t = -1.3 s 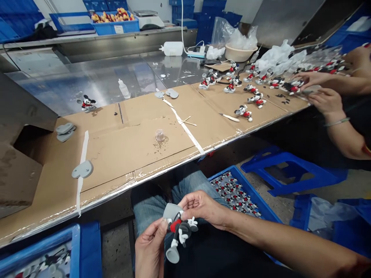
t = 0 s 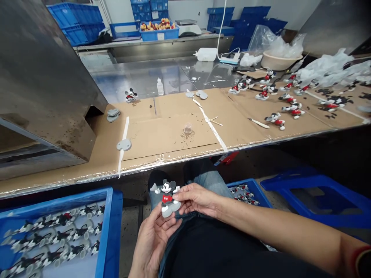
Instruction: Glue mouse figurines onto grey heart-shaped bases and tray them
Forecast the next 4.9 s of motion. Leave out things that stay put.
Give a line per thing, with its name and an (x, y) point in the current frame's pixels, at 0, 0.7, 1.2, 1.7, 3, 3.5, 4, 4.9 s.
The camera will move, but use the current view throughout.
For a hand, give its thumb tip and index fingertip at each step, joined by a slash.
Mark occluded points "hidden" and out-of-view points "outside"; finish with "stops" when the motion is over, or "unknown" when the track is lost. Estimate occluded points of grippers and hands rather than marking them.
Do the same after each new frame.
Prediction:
mouse figurine on grey heart base: (167, 198) (153, 194) (144, 198) (136, 217) outside outside (57, 276) outside
left hand: (164, 204)/(169, 205) (150, 207)/(152, 203) (147, 221)/(140, 213) unknown
right hand: (172, 196)/(175, 201) (161, 195)/(163, 194) (152, 199)/(149, 204) (143, 211)/(152, 210) (111, 245)/(119, 237) (146, 222)/(151, 221) (154, 220)/(157, 219) (153, 221)/(157, 219)

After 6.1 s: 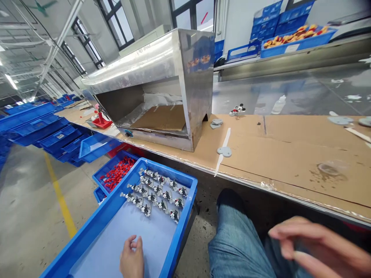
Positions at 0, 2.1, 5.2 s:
left hand: (139, 234)/(137, 234) (283, 132)/(280, 134) (298, 95)/(280, 96)

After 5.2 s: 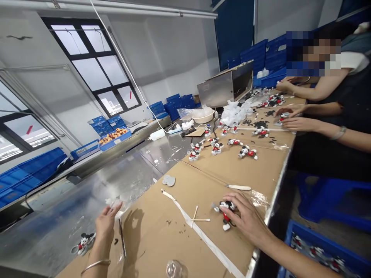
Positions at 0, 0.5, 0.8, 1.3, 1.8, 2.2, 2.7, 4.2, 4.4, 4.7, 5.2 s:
small white glue bottle: (116, 208) outside (155, 277) (156, 276) (156, 274) (154, 273) (152, 274) (128, 198) stops
left hand: (121, 200)/(114, 203) outside/(144, 269) outside/(149, 264) outside/(152, 265) outside/(152, 265) outside/(150, 265) outside/(148, 264) unknown
right hand: (223, 206)/(223, 202) (222, 206)/(223, 204) (222, 206)/(224, 205) (223, 206)/(225, 205) (222, 205)/(225, 205) (222, 205)/(224, 204) (222, 205)/(224, 204) (223, 206)/(221, 203) (223, 203)/(221, 197) (225, 203)/(223, 197) (238, 221)/(227, 197)

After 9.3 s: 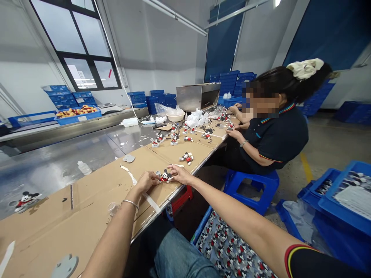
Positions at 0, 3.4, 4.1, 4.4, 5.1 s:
mouse figurine with red shorts: (163, 178) hidden hidden (110, 254) (111, 255)
wooden glue swab: hidden (120, 200) (119, 201) (117, 200) (109, 246)
right hand: (169, 182)/(167, 168) (122, 197)/(124, 199) (122, 198)/(124, 201) (116, 199)/(120, 202) (108, 244)/(111, 247)

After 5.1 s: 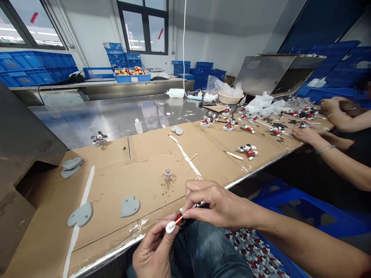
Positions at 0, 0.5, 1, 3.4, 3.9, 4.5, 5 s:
mouse figurine with red shorts: (177, 220) (177, 219) (172, 217) (164, 224) (169, 221) (170, 222) (166, 222)
wooden glue swab: (184, 215) (180, 195) (177, 168) (176, 170) (177, 218) (175, 192) (177, 169)
left hand: (175, 224)/(169, 220) (175, 222)/(167, 221) (170, 221)/(162, 218) (163, 227)/(155, 227) (166, 228)/(160, 227) (166, 227)/(160, 226) (164, 227)/(155, 225)
right hand: (184, 213)/(185, 217) (181, 191)/(184, 195) (178, 167)/(180, 170) (176, 168)/(179, 170) (177, 216)/(180, 219) (177, 188)/(180, 192) (177, 168)/(180, 170)

